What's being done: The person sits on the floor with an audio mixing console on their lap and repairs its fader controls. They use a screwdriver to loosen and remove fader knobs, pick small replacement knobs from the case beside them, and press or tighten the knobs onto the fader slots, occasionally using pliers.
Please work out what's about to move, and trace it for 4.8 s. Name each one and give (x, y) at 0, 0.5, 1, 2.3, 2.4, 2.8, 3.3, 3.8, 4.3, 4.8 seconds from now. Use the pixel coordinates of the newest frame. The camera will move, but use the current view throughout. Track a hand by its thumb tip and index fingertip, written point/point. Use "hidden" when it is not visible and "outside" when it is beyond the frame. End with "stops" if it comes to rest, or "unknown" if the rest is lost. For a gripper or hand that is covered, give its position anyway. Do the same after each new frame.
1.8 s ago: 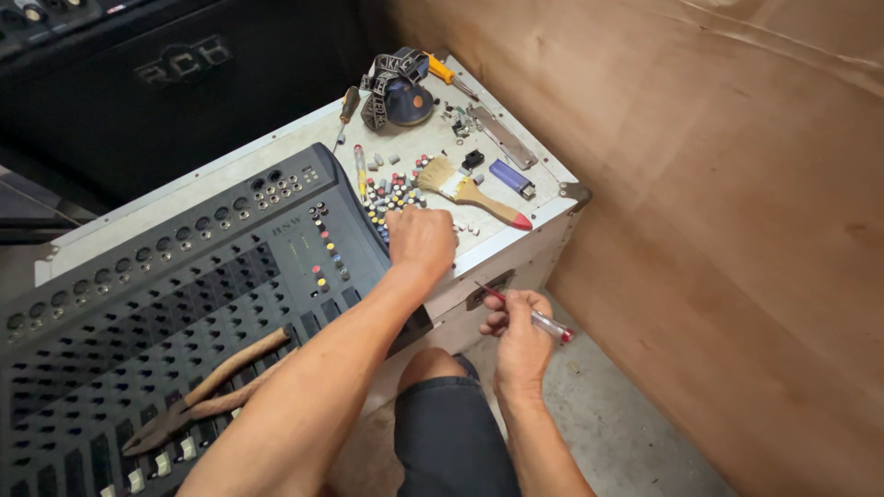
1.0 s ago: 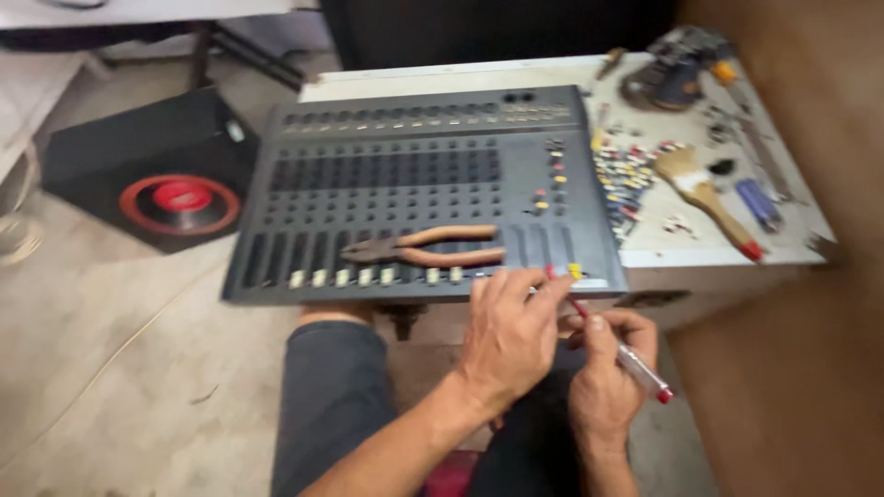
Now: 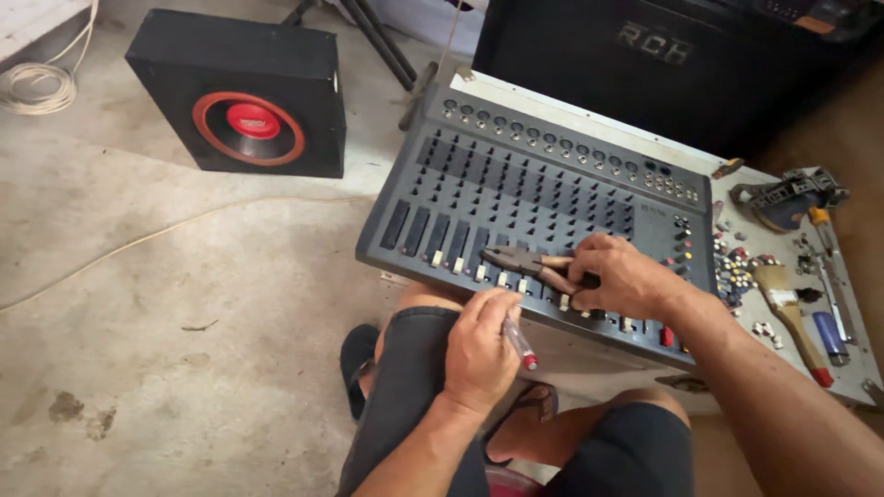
red and clear tester screwdriver: (514, 335) (526, 339) (526, 340) (530, 332) (530, 330) (534, 329) (533, 328) (533, 328) (531, 329) (531, 254)
pliers with brown handles: (547, 271) (552, 266) (550, 271) (506, 228) (502, 227) (488, 225) (481, 230) (480, 231) (535, 228) (632, 245)
small white knob cap: hidden hidden hidden hidden hidden hidden hidden hidden (468, 258) (553, 232)
left hand: (516, 309)/(515, 295) (513, 315)/(517, 301) (514, 317)/(520, 305) (486, 317)/(488, 290) (487, 320)/(488, 291) (488, 316)/(489, 288) (488, 316)/(489, 287) (487, 316)/(489, 289) (484, 316)/(488, 287) (502, 246)/(498, 238)
right hand: (576, 305)/(574, 280) (561, 280)/(556, 269) (581, 301)/(581, 293) (526, 233)/(498, 230) (527, 236)/(506, 232) (520, 232)/(509, 216) (511, 246)/(505, 216) (514, 239)/(511, 213) (550, 235)/(545, 232) (665, 257)/(629, 241)

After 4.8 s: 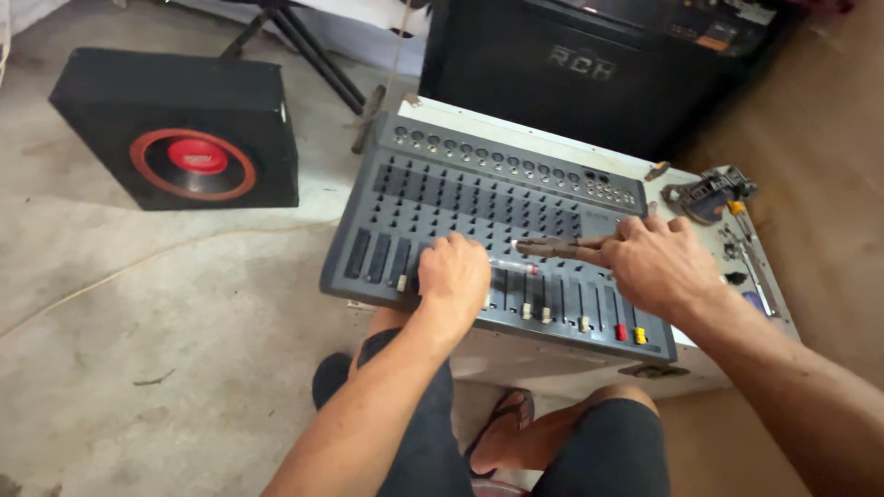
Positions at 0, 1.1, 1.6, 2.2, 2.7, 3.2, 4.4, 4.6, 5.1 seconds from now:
red and clear tester screwdriver: (496, 265) (477, 266) (475, 276) stops
pliers with brown handles: (586, 250) (580, 295) (567, 299) (556, 296) (559, 303) (562, 314) stops
small white knob cap: (514, 244) (515, 280) hidden hidden hidden (505, 382) (521, 392) stops
left hand: (468, 262)/(464, 254) (512, 271)/(514, 265) (516, 298)/(518, 290) (524, 319)/(525, 312) (512, 339)/(510, 329) (494, 378)/(496, 371) (518, 396)/(520, 389) stops
right hand: (615, 259)/(583, 247) (604, 315)/(595, 303) (590, 317)/(567, 299) (588, 329)/(566, 298) (594, 327)/(578, 299) (513, 414)/(522, 389) (530, 400)/(523, 392) stops

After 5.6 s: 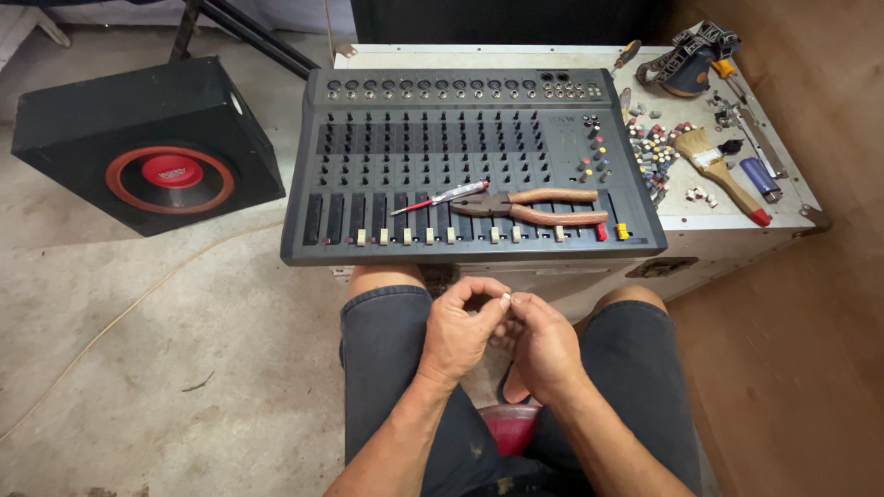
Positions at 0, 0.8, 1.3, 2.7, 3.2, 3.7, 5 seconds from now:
red and clear tester screwdriver: (441, 199) (441, 199) (441, 199) (485, 154) outside outside outside
small white knob cap: (506, 295) (504, 300) (504, 280) (494, 220) (828, 381) outside outside
left hand: (503, 300)/(505, 295) (500, 302)/(500, 293) (500, 284)/(495, 272) (490, 220)/(493, 211) (817, 377)/(828, 372) outside outside
right hand: (518, 298)/(507, 301) (507, 308)/(508, 297) (543, 278)/(537, 266) (499, 166)/(501, 150) outside outside outside

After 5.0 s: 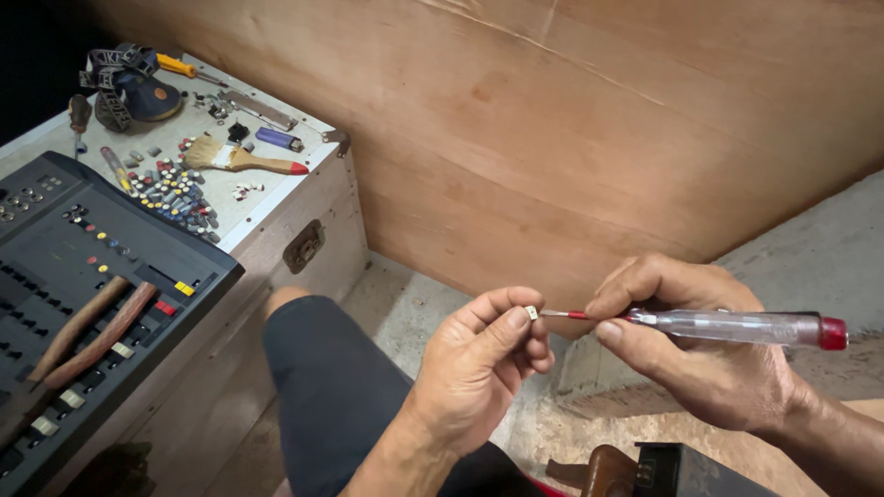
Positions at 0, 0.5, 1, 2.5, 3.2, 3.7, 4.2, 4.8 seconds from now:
red and clear tester screwdriver: (691, 323) (677, 339) (690, 333) (655, 297) (669, 281) (671, 283) (666, 291) (680, 276)
left hand: (518, 311)/(533, 301) (518, 314)/(540, 302) (520, 316)/(538, 305) (530, 331)/(543, 315) (526, 330)/(528, 311) (522, 323)/(529, 307) (527, 328)/(533, 311) (533, 330)/(538, 315)
right hand: (608, 331)/(602, 317) (599, 342)/(590, 325) (604, 333)/(600, 324) (575, 329)/(575, 316) (592, 308)/(595, 297) (589, 314)/(596, 309) (583, 317)/(592, 310) (596, 300)/(602, 292)

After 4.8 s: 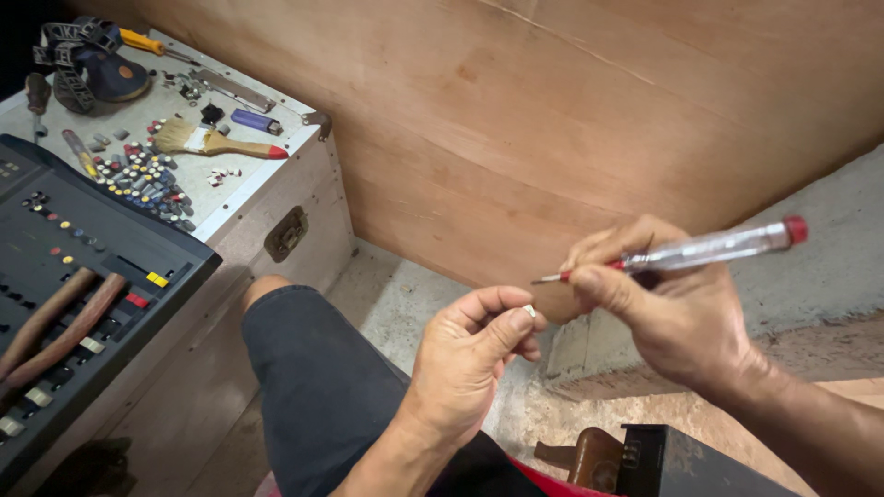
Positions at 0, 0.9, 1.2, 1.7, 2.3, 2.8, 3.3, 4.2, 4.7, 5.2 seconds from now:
red and clear tester screwdriver: (671, 257) (653, 301) (699, 278) (655, 299) (627, 333) (621, 245) (617, 250) (593, 228) (377, 229) (236, 340)
small white knob cap: (529, 311) (520, 304) (516, 301) (518, 298) (506, 290) (484, 278) (462, 266) (325, 285) (256, 295) (98, 375)
left hand: (519, 315)/(524, 299) (513, 312)/(522, 295) (509, 309)/(516, 290) (509, 308)/(519, 289) (492, 297)/(505, 282) (488, 284)/(500, 282) (448, 267)/(464, 255) (467, 256)/(484, 252) (243, 306)/(252, 290) (85, 388)/(93, 367)
right hand: (584, 283)/(590, 275) (560, 321)/(572, 311) (592, 291)/(600, 273) (565, 315)/(571, 302) (537, 324)/(546, 304) (575, 270)/(577, 274) (543, 272)/(544, 256) (545, 250)/(539, 237) (350, 253)/(332, 240) (209, 345)/(201, 332)

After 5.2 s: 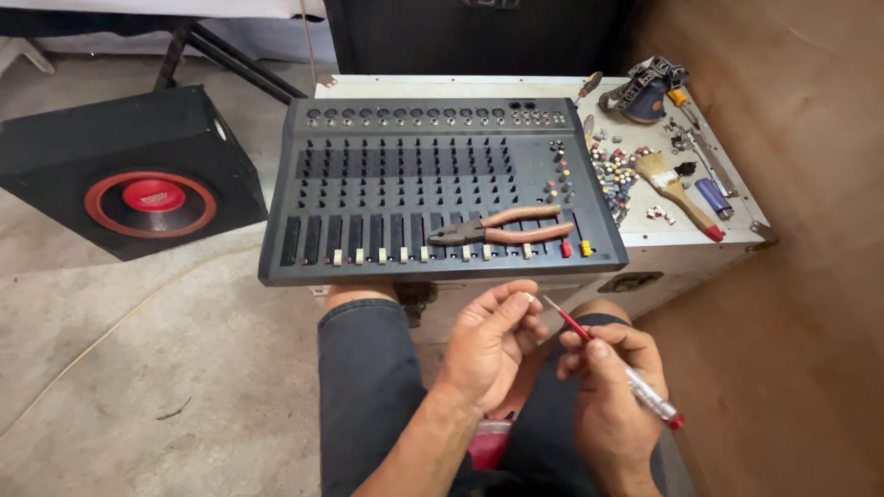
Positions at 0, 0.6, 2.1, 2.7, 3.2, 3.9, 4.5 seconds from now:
red and clear tester screwdriver: (617, 366) (585, 368) (580, 371) (596, 368) (598, 372) (590, 370) (587, 376)
left hand: (518, 298)/(530, 289) (513, 303)/(524, 286) (512, 304)/(517, 295) stops
right hand: (598, 349)/(599, 334) (564, 362)/(569, 340) (556, 368)/(562, 345) (602, 360)/(584, 344) (599, 361)/(582, 352) (590, 358)/(574, 348) (587, 363)/(574, 354)

